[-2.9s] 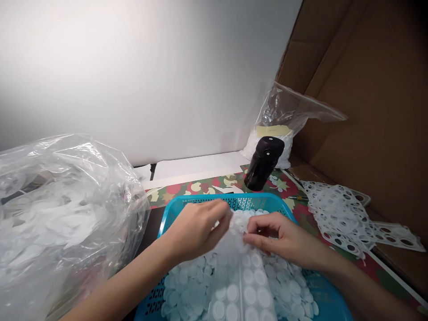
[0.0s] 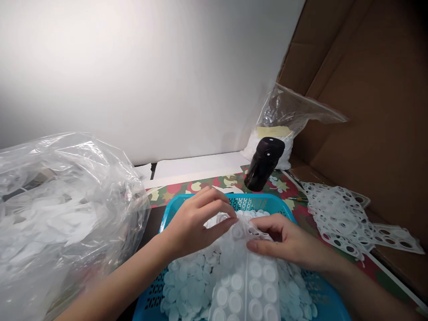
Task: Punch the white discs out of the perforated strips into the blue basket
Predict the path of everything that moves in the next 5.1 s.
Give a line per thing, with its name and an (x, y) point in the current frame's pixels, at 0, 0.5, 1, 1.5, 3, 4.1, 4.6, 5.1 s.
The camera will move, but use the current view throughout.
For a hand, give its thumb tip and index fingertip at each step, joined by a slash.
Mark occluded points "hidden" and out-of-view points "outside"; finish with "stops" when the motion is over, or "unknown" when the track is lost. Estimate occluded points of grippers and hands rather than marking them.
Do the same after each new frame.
left hand: (234, 221)/(235, 219) (239, 235)/(241, 227) (239, 231)/(242, 226) (235, 227)/(236, 228) (216, 207)/(217, 212) (234, 219)/(231, 224) (227, 212)/(219, 216) (236, 229)/(240, 227)

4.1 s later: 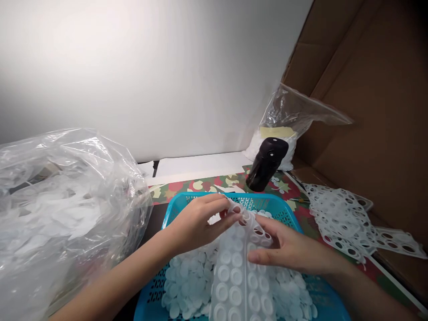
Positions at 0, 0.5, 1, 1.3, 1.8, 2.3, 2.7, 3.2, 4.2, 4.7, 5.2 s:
white perforated strip of discs: (243, 266) (251, 269) (251, 268) (252, 268) (254, 271) (259, 273) (249, 267) (252, 265) (222, 274) (199, 275) (200, 282)
left hand: (237, 217)/(234, 222) (230, 210)/(222, 214) (239, 227)/(243, 225) (238, 229)/(245, 230) (238, 232)/(243, 235) (227, 211)/(231, 216) (221, 208)/(223, 208) (239, 238)/(228, 243) (205, 247)/(195, 256) (190, 238)/(191, 243) (188, 249)/(194, 252)
right hand: (252, 252)/(233, 215) (253, 238)/(236, 226) (255, 234)/(240, 225) (257, 237)/(243, 233) (252, 236)/(251, 244) (252, 241)/(242, 238) (250, 237)/(237, 221) (254, 220)/(249, 216) (224, 210)/(238, 213) (196, 238)/(192, 235) (204, 240)/(205, 247)

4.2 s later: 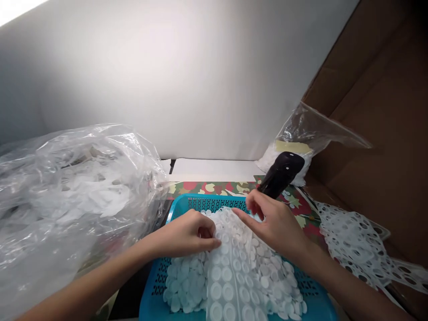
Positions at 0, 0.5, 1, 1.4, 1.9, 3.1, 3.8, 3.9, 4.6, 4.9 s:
white perforated strip of discs: (232, 269) (211, 266) (211, 273) stops
left hand: (217, 242)/(207, 249) (205, 231)/(204, 237) (202, 242)/(207, 246) (200, 242)/(191, 245) (208, 237)/(197, 244) (199, 250)/(199, 250) (198, 250)/(198, 250) (198, 249)/(199, 249) (196, 244)/(191, 247) (207, 246)/(201, 243)
right hand: (238, 212)/(251, 216) (211, 232)/(206, 230) (217, 235)/(217, 243) (228, 206)/(233, 214) (216, 239)/(224, 242) (218, 245)/(221, 250) (219, 239)/(220, 245) (221, 233)/(222, 238) (225, 247)/(229, 245) (221, 240)/(225, 241)

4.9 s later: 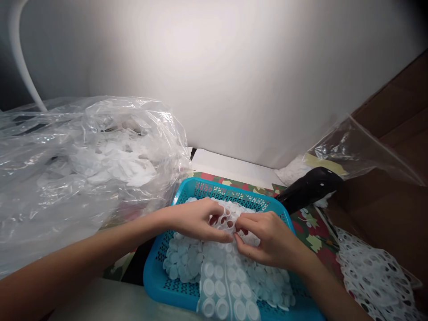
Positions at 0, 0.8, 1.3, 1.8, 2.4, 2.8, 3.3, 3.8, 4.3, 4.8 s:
white perforated strip of discs: (226, 267) (224, 267) (220, 267) (222, 265) (222, 261) (222, 262) (222, 262) (221, 262) (221, 262) (222, 256)
left hand: (228, 239)/(221, 234) (218, 235)/(218, 236) (217, 230)/(219, 235) (219, 227)/(219, 230) (235, 228)/(228, 228) (233, 221)/(222, 225) (233, 220)/(214, 219) (231, 216)/(215, 217) (229, 217)/(219, 222) (232, 210)/(227, 213)
right hand: (240, 237)/(244, 239) (242, 238)/(248, 245) (258, 217)/(272, 228) (236, 235)/(242, 232) (240, 219)/(240, 221) (242, 227)/(237, 220) (241, 222)/(237, 219) (252, 208)/(255, 214) (259, 204)/(264, 213) (240, 225)/(234, 216)

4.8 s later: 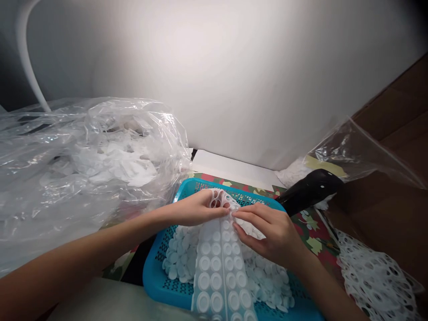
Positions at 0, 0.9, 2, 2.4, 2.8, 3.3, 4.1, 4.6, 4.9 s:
white perforated strip of discs: (221, 257) (219, 259) (219, 260) (217, 262) (219, 263) (215, 265) (217, 267) stops
left hand: (232, 211)/(227, 214) (232, 227)/(237, 217) (234, 231)/(242, 210) (229, 230)/(241, 212) (229, 229)/(242, 219) (225, 231)/(231, 230) (229, 238)/(236, 230) (222, 240)/(242, 224) (224, 239)/(239, 230)
right hand: (240, 226)/(234, 217) (241, 224)/(235, 223) (244, 222)/(246, 220) (237, 231)/(230, 224) (241, 225)/(239, 226) (265, 212)/(270, 222) (236, 231)/(230, 227) (263, 213)/(266, 218) (241, 231)/(236, 223)

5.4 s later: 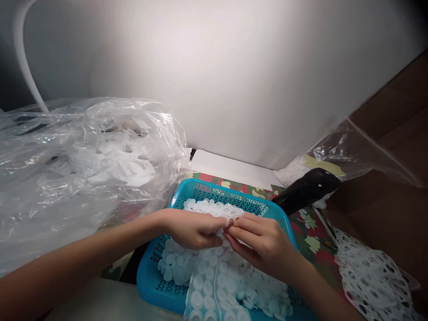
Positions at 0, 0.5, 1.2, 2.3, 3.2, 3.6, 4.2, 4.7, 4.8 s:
white perforated strip of discs: (215, 273) (214, 272) (218, 270) (221, 269) (219, 267) (219, 267) (222, 267) (223, 262) (223, 261)
left hand: (224, 247)/(224, 247) (220, 246)/(243, 236) (230, 242)/(243, 237) (232, 231)/(249, 213) (230, 222)/(248, 197) (228, 224)/(247, 193) (223, 228)/(249, 206) (230, 226)/(243, 196) (231, 223)/(243, 195)
right hand: (233, 237)/(227, 238) (262, 214)/(265, 223) (246, 216)/(243, 216) (245, 223)/(246, 223) (238, 221)/(234, 218) (236, 228)/(228, 226) (261, 204)/(261, 207) (240, 225)/(237, 218) (239, 224)/(234, 218)

